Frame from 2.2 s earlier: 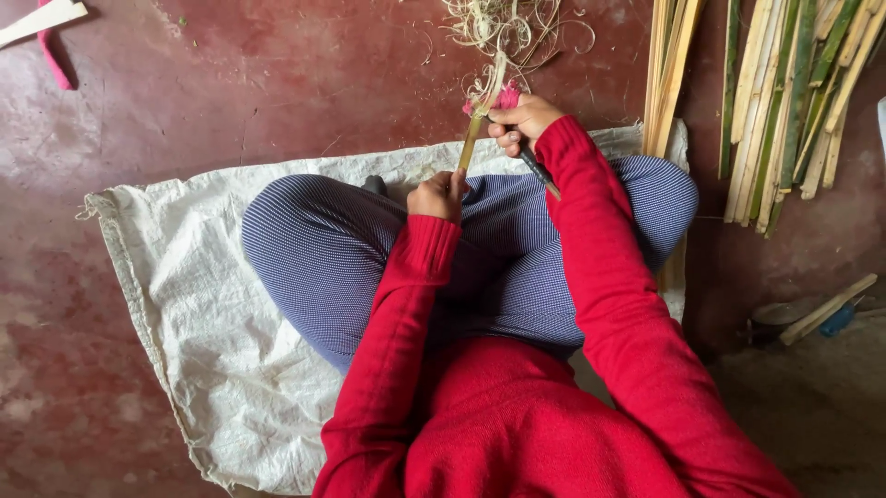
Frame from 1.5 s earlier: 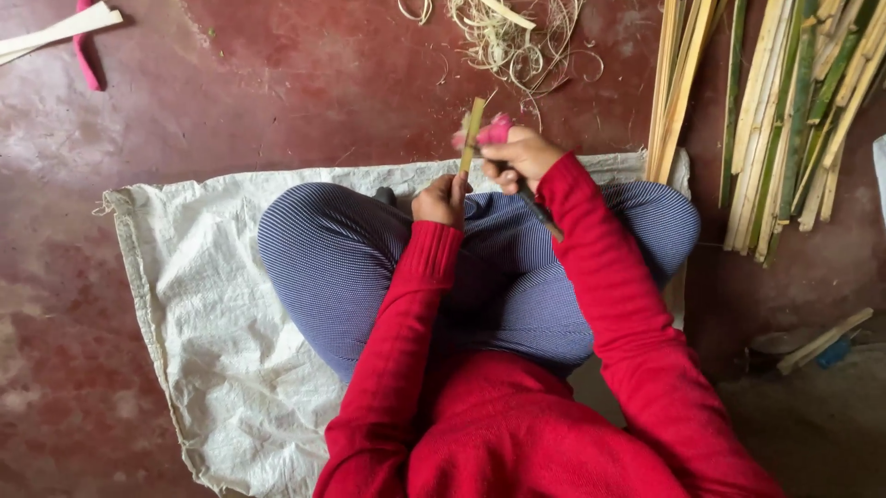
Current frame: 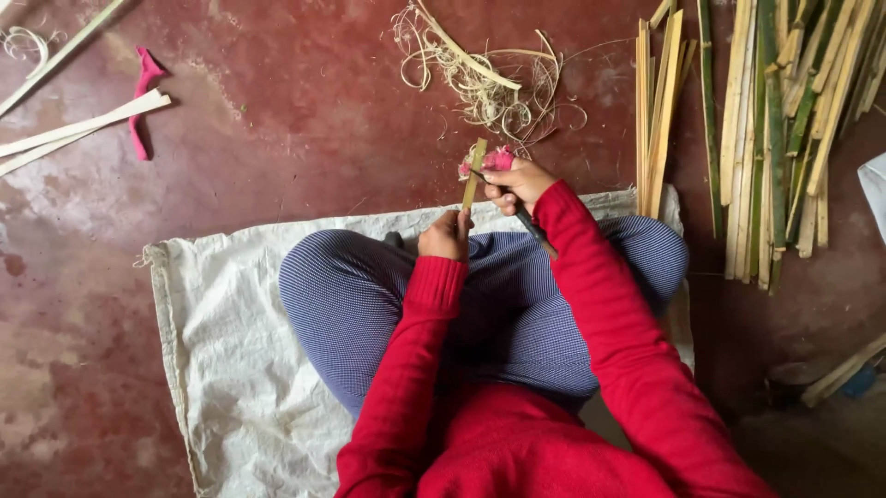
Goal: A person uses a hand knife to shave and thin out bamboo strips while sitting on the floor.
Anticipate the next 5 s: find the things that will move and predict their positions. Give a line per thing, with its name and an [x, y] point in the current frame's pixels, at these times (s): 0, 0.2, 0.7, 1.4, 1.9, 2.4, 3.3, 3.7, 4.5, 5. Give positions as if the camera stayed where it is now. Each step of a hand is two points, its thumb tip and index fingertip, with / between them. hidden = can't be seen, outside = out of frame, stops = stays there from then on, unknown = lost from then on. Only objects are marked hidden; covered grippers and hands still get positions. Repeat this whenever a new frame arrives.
bamboo strip with green skin: [468, 198] [469, 206] [473, 179] [454, 110] [385, 183] [475, 179] [478, 128] [484, 98] [449, 129] [461, 161]
dark-handled knife: [521, 212] [524, 203] [563, 174] [575, 145] [555, 189] [551, 177] [572, 204] [626, 196] [497, 136] [549, 198]
left hand: [467, 210]/[469, 227] [469, 214]/[468, 228] [473, 195]/[472, 212] [442, 180]/[440, 177] [455, 122]/[441, 122] [461, 231]/[440, 200] [508, 147]/[498, 135] [520, 134]/[508, 115] [449, 151]/[464, 138] [460, 181]/[474, 166]
right hand: [487, 176]/[482, 170] [489, 165]/[493, 163] [537, 107]/[535, 113] [619, 72]/[596, 70] [552, 102]/[544, 148] [551, 100]/[556, 131] [549, 95]/[526, 194] [664, 78]/[561, 110] [479, 145]/[478, 136] [519, 138]/[509, 133]

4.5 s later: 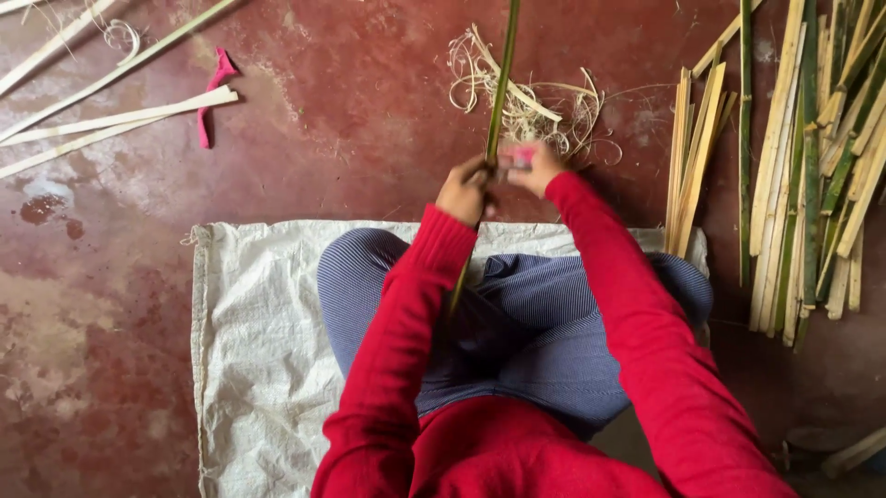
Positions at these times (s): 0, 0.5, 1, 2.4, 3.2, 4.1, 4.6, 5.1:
bamboo strip with green skin: [491, 152] [500, 182] [513, 189] [517, 195] [521, 194] [520, 192] [506, 190] [509, 192]
dark-handled knife: [533, 169] [580, 223] [550, 243] [555, 244] [556, 246] [558, 233] [549, 242] [550, 243]
left hand: [490, 172]/[505, 162] [497, 200]/[511, 188] [509, 215]/[513, 218] [516, 218]/[513, 236] [516, 222]/[516, 229] [518, 215]/[512, 229] [494, 209]/[508, 208] [513, 213]/[511, 225]
right hand: [515, 175]/[515, 167] [557, 165]/[548, 159] [518, 210]/[510, 201] [520, 209]/[517, 209] [521, 211]/[516, 208] [529, 187]/[538, 198] [520, 202]/[507, 187] [517, 203]/[514, 203]

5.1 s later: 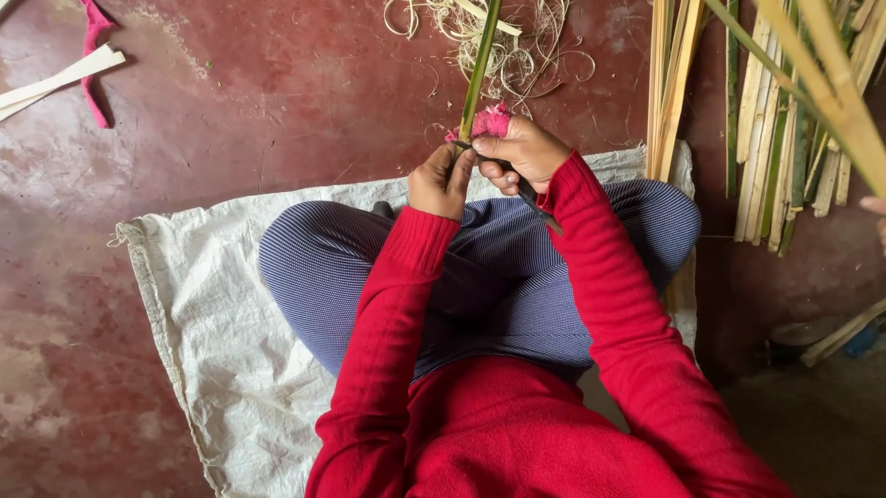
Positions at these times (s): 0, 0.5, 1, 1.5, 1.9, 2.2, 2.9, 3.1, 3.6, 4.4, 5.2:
bamboo strip with green skin: [465, 127] [463, 127] [466, 131] [470, 131] [469, 132] [468, 136] [464, 130] [440, 128] [390, 124] [472, 89] [459, 135]
dark-handled knife: [518, 183] [522, 178] [518, 182] [522, 183] [520, 181] [529, 157] [518, 180] [520, 182] [522, 145] [554, 123] [511, 186]
left hand: [473, 152]/[472, 167] [467, 153]/[470, 149] [478, 157]/[471, 169] [476, 157]/[471, 177] [479, 152]/[471, 179] [475, 153]/[478, 166] [456, 154]/[462, 128] [441, 141]/[447, 116] [467, 103]/[471, 88] [451, 79]/[458, 86] [462, 171]/[461, 165]
right hand: [475, 141]/[472, 141] [481, 129]/[486, 140] [480, 139]/[473, 142] [480, 142]/[470, 141] [479, 140]/[486, 150] [494, 111]/[491, 113] [482, 138]/[465, 129] [484, 136]/[467, 127] [525, 81]/[518, 84] [555, 51]/[558, 64] [473, 145]/[466, 146]

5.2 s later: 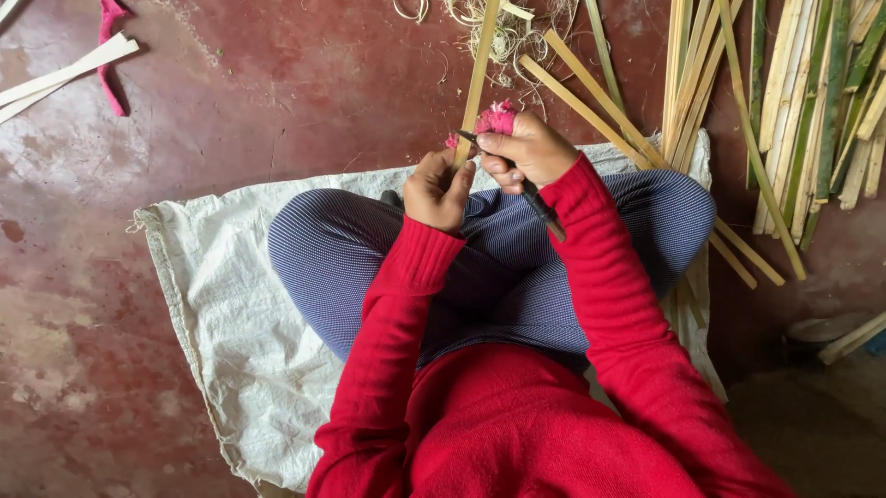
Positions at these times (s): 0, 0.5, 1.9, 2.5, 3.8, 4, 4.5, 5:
bamboo strip with green skin: [468, 127] [464, 129] [478, 141] [457, 119] [479, 144] [473, 149] [472, 164] [472, 194]
dark-handled knife: [521, 180] [515, 192] [538, 161] [571, 130] [524, 183] [523, 186] [529, 173] [569, 131]
left hand: [471, 164]/[470, 158] [471, 162]/[467, 166] [474, 156]/[461, 188] [456, 128]/[463, 164] [477, 161]/[470, 165] [473, 167]/[468, 176] [472, 179]/[472, 196] [468, 213]/[474, 230]
right hand: [482, 137]/[474, 138] [473, 147]/[485, 155] [498, 108]/[487, 104] [547, 66]/[541, 56] [489, 145]/[478, 129] [482, 149]/[473, 134] [488, 138]/[487, 127] [544, 71]/[536, 69]

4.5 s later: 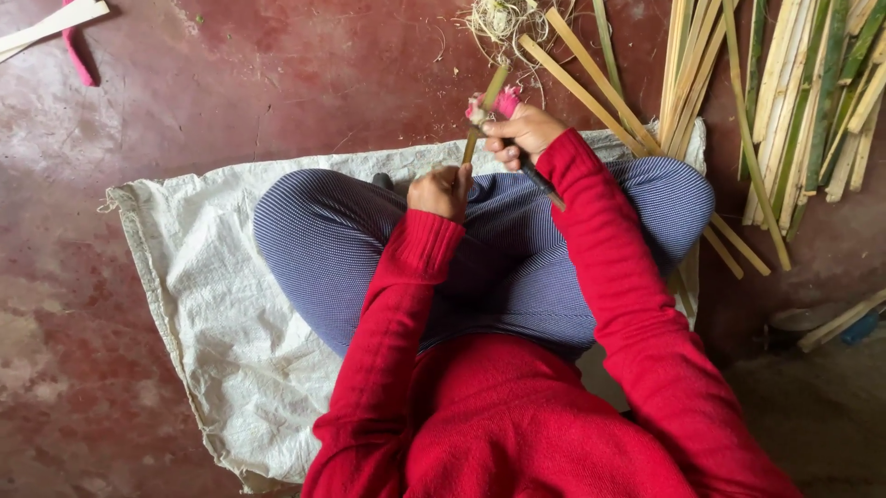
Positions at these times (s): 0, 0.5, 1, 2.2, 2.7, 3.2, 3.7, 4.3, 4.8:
bamboo strip with green skin: [468, 152] [468, 184] [461, 172] [467, 116] [487, 155] [518, 148] [466, 110] [472, 116] [480, 124]
dark-handled knife: [526, 163] [568, 121] [525, 162] [660, 74] [621, 92] [637, 96] [563, 139] [522, 173] [526, 174]
left hand: [467, 168]/[466, 186] [463, 203]/[469, 220] [457, 193]/[463, 212] [398, 181]/[393, 177] [416, 230]/[404, 221] [478, 197]/[485, 186] [460, 130]/[480, 116] [475, 143]/[482, 149] [481, 146]/[473, 170]
right hand: [485, 126]/[484, 114] [545, 57]/[537, 55] [490, 121]/[483, 116] outside [671, 5]/outside [717, 14]/outside [554, 76]/[540, 74] [478, 134]/[464, 118] [483, 137]/[488, 144]

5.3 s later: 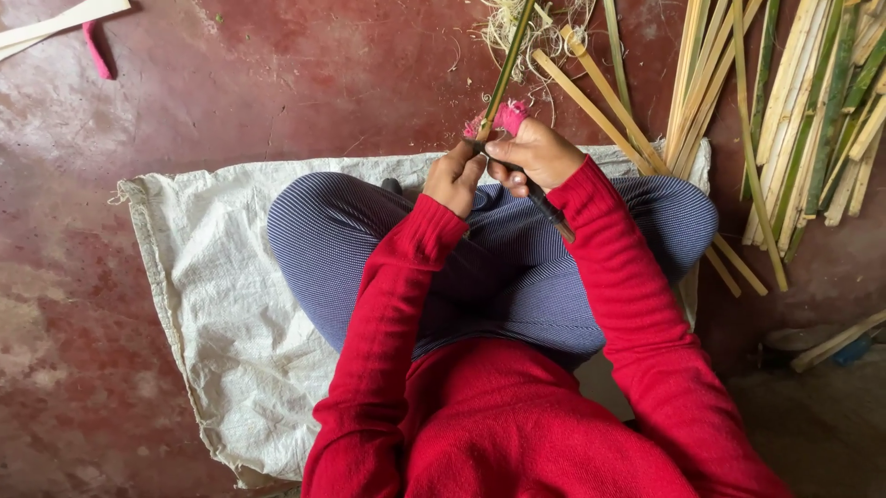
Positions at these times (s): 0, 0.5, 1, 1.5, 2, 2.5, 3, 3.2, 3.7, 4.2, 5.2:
bamboo strip with green skin: [485, 130] [493, 130] [495, 130] [483, 126] [495, 122] [530, 87] [341, 141] [441, 135] [552, 77] [525, 94] [462, 139]
dark-handled knife: [530, 187] [534, 180] [538, 177] [595, 106] [546, 122] [572, 112] [563, 177] [554, 150] [607, 117] [629, 107] [508, 208]
left hand: [485, 157]/[486, 159] [493, 153]/[483, 164] [498, 148]/[473, 173] [480, 148]/[494, 130] [487, 146]/[491, 143] [481, 159]/[482, 178] [437, 83]/[407, 86] [475, 107]/[473, 99] [469, 154]/[463, 127] [446, 142]/[439, 99] [440, 150]/[437, 169]
right hand: [491, 145]/[482, 136] [496, 139]/[502, 144] [503, 123]/[515, 139] [586, 14]/[575, 14] [513, 94]/[521, 77] [562, 50]/[574, 33] [553, 108]/[541, 99] [562, 65]/[569, 88] [631, 50]/[627, 48] [662, 34]/[653, 37] [469, 159]/[456, 151]

